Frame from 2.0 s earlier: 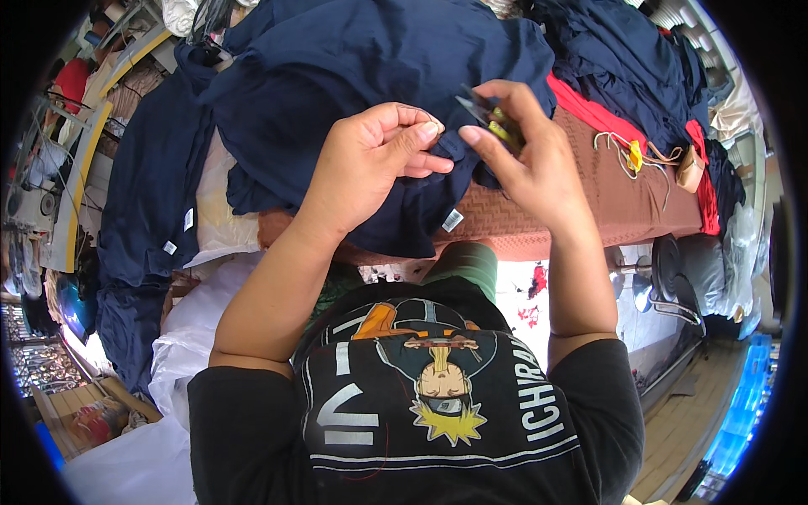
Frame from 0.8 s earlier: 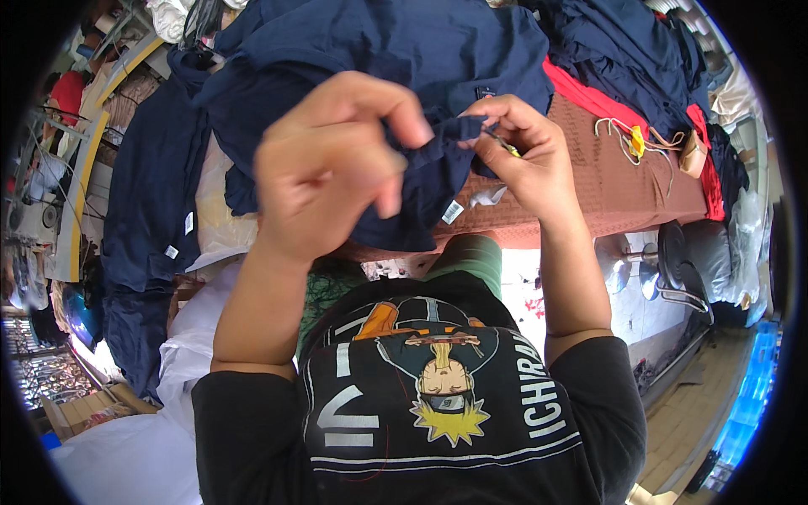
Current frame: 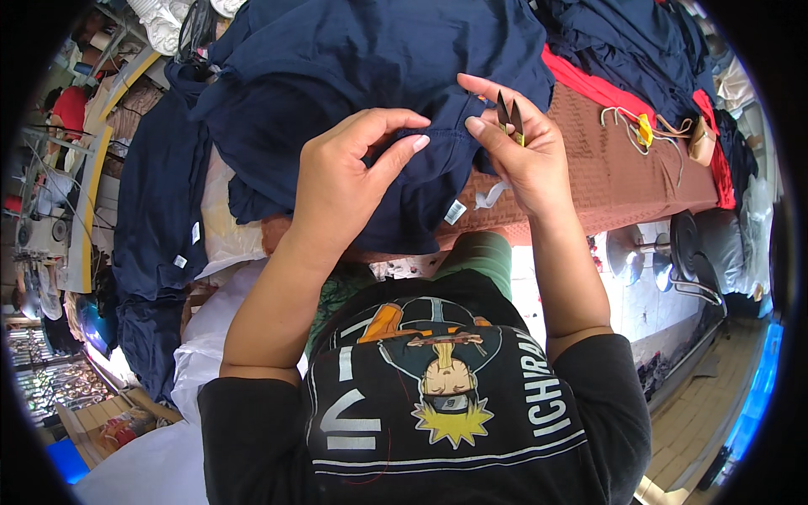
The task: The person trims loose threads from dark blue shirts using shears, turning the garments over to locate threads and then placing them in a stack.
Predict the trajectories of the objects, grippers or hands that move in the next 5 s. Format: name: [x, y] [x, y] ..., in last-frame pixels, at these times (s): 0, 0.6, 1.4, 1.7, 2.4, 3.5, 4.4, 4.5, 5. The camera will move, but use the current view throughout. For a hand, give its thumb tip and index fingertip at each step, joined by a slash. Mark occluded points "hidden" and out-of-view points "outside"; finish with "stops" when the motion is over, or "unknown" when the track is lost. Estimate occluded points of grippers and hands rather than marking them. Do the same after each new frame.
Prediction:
yellow-handled thread snips: [511, 124] [489, 133] [473, 144] [474, 143] [485, 155] [485, 149] [523, 141] [518, 141] [504, 143]
navy shirt with red and yellow print: [379, 88] [376, 85] [372, 87] [374, 87] [378, 83] [374, 92] [381, 123] [384, 128] [378, 127]
left hand: [418, 142]/[415, 124] [414, 120]/[405, 121] [422, 123]/[414, 120] [424, 126]/[415, 123] [419, 166]/[412, 116] [422, 129]/[428, 143] [263, 147]/[310, 196] [283, 141]/[315, 179] [371, 142]/[362, 125]
right hand: [468, 125]/[462, 82] [464, 146]/[467, 113] [448, 154]/[453, 135] [448, 156]/[453, 136] [453, 161]/[458, 144] [460, 163]/[464, 147] [496, 146]/[495, 132] [502, 144]/[500, 129] [468, 145]/[468, 119]

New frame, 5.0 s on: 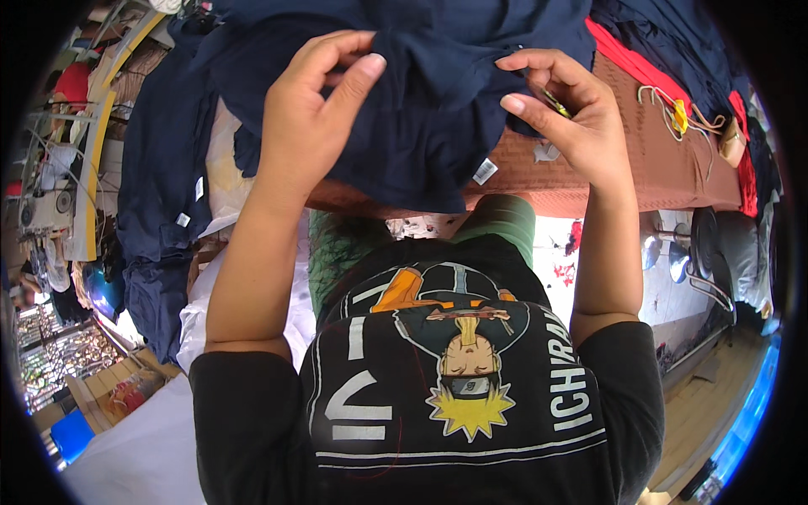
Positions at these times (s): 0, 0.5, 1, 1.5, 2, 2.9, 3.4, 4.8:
yellow-handled thread snips: [550, 101] [570, 91] [521, 111] [535, 45] [597, 33] [551, 72] [704, 77] [490, 60]
navy shirt with red and yellow print: [404, 69] [391, 81] [409, 26] outside outside [406, 6] stops
left hand: [395, 86]/[386, 68] [381, 256]/[383, 238] [403, 71]/[401, 51] [403, 21]/outside [437, 24]/[455, 24] [468, 54]/[475, 50] [344, 54]/[336, 1] [437, 55]/[446, 28]
right hand: [509, 98]/[510, 69] [539, 76]/[530, 58] [497, 117]/[481, 76] [496, 38]/[509, 19] [547, 19]/[539, 34] [535, 81]/[534, 46] [663, 32]/[671, 18] [447, 61]/[452, 58]

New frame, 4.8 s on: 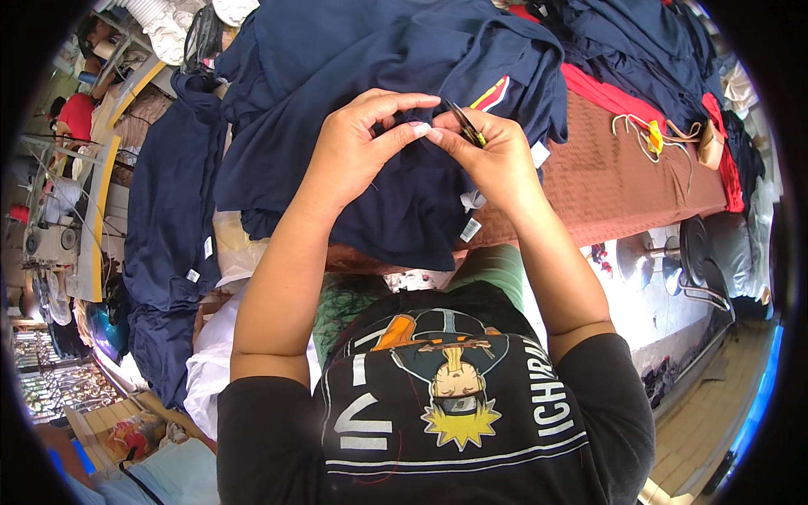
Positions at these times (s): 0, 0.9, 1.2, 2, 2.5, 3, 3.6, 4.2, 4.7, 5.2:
yellow-handled thread snips: [468, 128] [499, 137] [493, 144] [485, 175] [480, 174] [486, 176] [494, 170] [487, 155] [526, 131] [500, 138]
navy shirt with red and yellow print: [391, 88] [389, 90] [389, 88] [394, 103] [393, 115] [397, 117] [395, 113] [388, 113] [369, 145] [372, 140]
left hand: [421, 129]/[428, 102] [444, 130]/[439, 130] [445, 128]/[441, 131] [387, 152]/[390, 144] [424, 152]/[425, 154] [434, 172]/[438, 150] [439, 152]/[434, 149] [443, 148]/[445, 145] [305, 285]/[323, 231] [365, 185]/[356, 171]
right hand: [430, 133]/[435, 128] [481, 152]/[491, 128] [474, 152]/[484, 139] [456, 182]/[464, 162] [447, 176]/[454, 166] [451, 176]/[456, 172] [470, 175]/[477, 156] [473, 165]/[488, 150] [502, 138]/[513, 120] [460, 139]/[471, 131]

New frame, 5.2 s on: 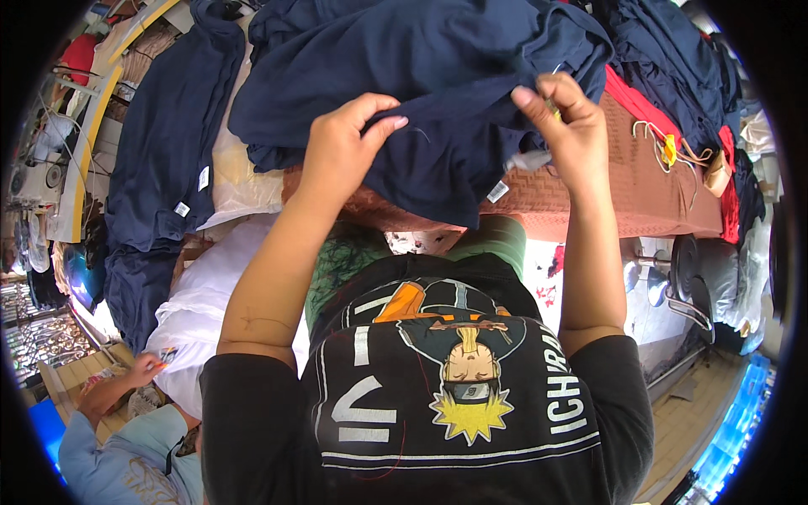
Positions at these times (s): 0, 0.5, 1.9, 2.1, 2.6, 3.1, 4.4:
yellow-handled thread snips: [552, 106] [551, 75] [539, 106] [582, 115] [550, 126] [557, 143] [539, 147]
navy shirt with red and yellow print: [423, 78] [414, 64] [452, 39] [460, 65] [435, 64] [436, 63] [464, 53]
left hand: [400, 125]/[392, 110] [330, 123]/[336, 134] [499, 81]/[496, 86] [389, 181]/[396, 163] [448, 131]/[446, 111] [455, 106]/[466, 113] [403, 224]/[416, 211]
right hand: [513, 97]/[523, 93] [517, 64]/[516, 77] [520, 108]/[533, 93] [567, 114]/[579, 101] [517, 122]/[523, 105] [523, 142]/[529, 122] [520, 151]/[538, 129]

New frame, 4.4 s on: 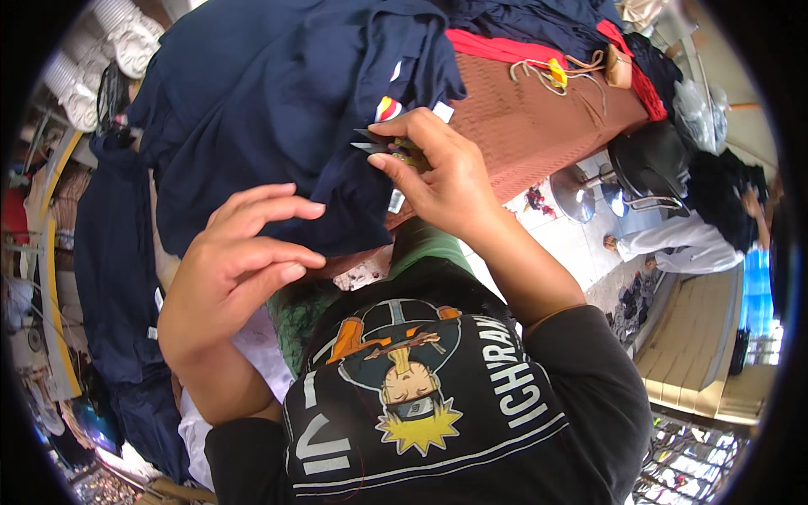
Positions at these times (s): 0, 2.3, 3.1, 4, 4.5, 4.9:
yellow-handled thread snips: [391, 148] [376, 105] [372, 107] [397, 165] [415, 207] [388, 114]
navy shirt with red and yellow print: [290, 107] [284, 132] [276, 144] [222, 197] [282, 115] [332, 61]
left hand: [299, 274]/[306, 258] [257, 257]/[258, 272] [274, 429]/[270, 432] [241, 330]/[222, 332] [308, 164]/[293, 143] [326, 125]/[329, 113]
right hand: [376, 161]/[382, 133] [353, 110]/[357, 95] [344, 110]/[351, 99] [383, 269]/[346, 272] [429, 196]/[410, 193] [383, 125]/[373, 101]

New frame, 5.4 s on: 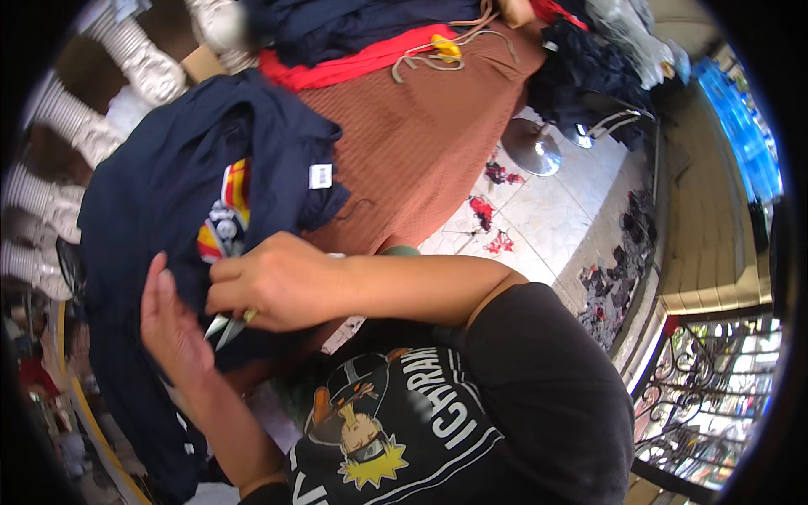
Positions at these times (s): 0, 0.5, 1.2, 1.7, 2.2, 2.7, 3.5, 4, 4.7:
yellow-handled thread snips: [234, 323] [452, 339] [262, 291] [261, 264] [247, 273] [243, 256] [286, 154] [395, 86] [380, 117]
navy shirt with red and yellow print: [196, 202] [145, 289] [158, 270] [156, 277] [158, 283] [160, 272] [141, 215] stops
left hand: [163, 274]/[164, 250] [161, 279]/[193, 253] [209, 272]/[215, 250] [234, 277]/[218, 269] [240, 282]/[226, 276] [214, 281]/[211, 274] [186, 299]/[206, 304] [55, 266]/[64, 217] outside
right hand: [245, 311]/[225, 303] [577, 410]/[560, 440] [255, 275]/[231, 274] [259, 261]/[237, 262] [248, 273]/[217, 270] [248, 275]/[234, 248] [271, 173]/[269, 152] [374, 87]/[381, 75] [376, 121]/[380, 98]

